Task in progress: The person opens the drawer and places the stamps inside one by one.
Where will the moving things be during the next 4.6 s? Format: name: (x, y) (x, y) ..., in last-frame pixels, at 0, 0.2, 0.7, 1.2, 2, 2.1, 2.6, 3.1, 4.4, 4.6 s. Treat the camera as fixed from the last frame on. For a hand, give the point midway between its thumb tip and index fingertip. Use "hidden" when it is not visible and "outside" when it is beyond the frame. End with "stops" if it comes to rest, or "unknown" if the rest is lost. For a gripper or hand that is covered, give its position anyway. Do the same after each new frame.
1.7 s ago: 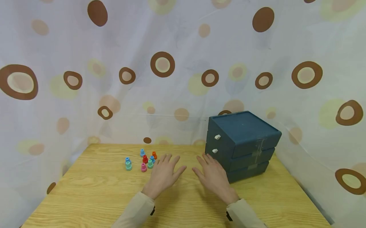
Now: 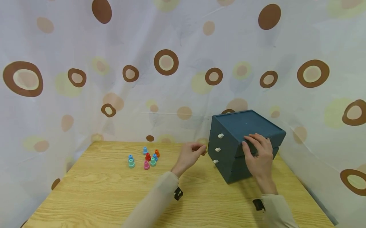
dark blue drawer with white knob: (224, 134) (224, 134) (224, 134) (225, 135) (224, 136) (223, 136) (220, 137) (217, 138) (213, 138) (213, 138)
left hand: (210, 147) (213, 146) (220, 137) (226, 135) (224, 134) (222, 134) (214, 135) (207, 136) (199, 139) (199, 139)

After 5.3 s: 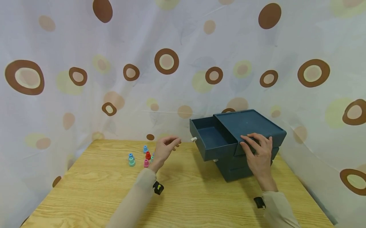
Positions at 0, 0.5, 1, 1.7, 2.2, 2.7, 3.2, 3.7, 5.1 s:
mint green stamp: (132, 162) (132, 162) (132, 162) (132, 162) (132, 162) (132, 162) (132, 162) (132, 164) (141, 153)
left hand: (185, 138) (176, 140) (167, 143) (150, 147) (143, 148) (139, 150) (140, 154) (140, 159) (148, 147)

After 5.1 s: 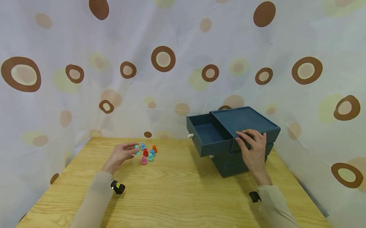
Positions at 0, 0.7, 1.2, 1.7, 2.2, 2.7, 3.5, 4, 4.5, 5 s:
mint green stamp: (138, 150) (147, 143) (150, 140) (154, 136) (162, 133) (176, 132) (190, 128) (198, 128) (210, 128) (214, 129)
left hand: (145, 145) (154, 137) (157, 135) (161, 132) (169, 128) (182, 128) (196, 125) (204, 124) (216, 126) (219, 126)

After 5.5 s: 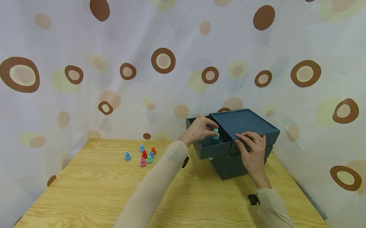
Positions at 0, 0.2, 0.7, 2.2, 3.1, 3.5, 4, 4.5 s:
left hand: (221, 131) (221, 133) (222, 135) (223, 132) (211, 125) (204, 124) (197, 124) (189, 127)

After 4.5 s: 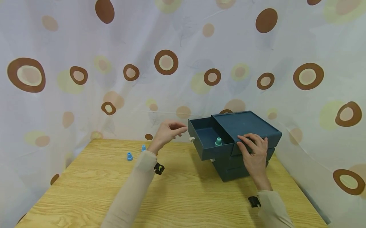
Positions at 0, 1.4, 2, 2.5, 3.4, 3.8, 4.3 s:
left hand: (191, 128) (164, 136) (152, 143) (143, 145) (137, 147) (138, 150) (138, 152)

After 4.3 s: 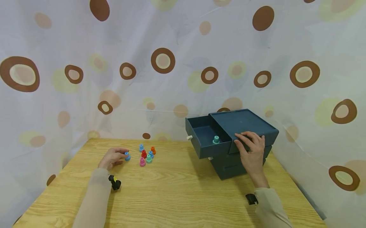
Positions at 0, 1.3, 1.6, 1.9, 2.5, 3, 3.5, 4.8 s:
blue stamp: (127, 156) (134, 148) (140, 143) (144, 141) (150, 137) (152, 135) (162, 134) (182, 127)
left hand: (136, 151) (142, 143) (147, 139) (151, 137) (157, 133) (159, 131) (169, 130) (188, 123)

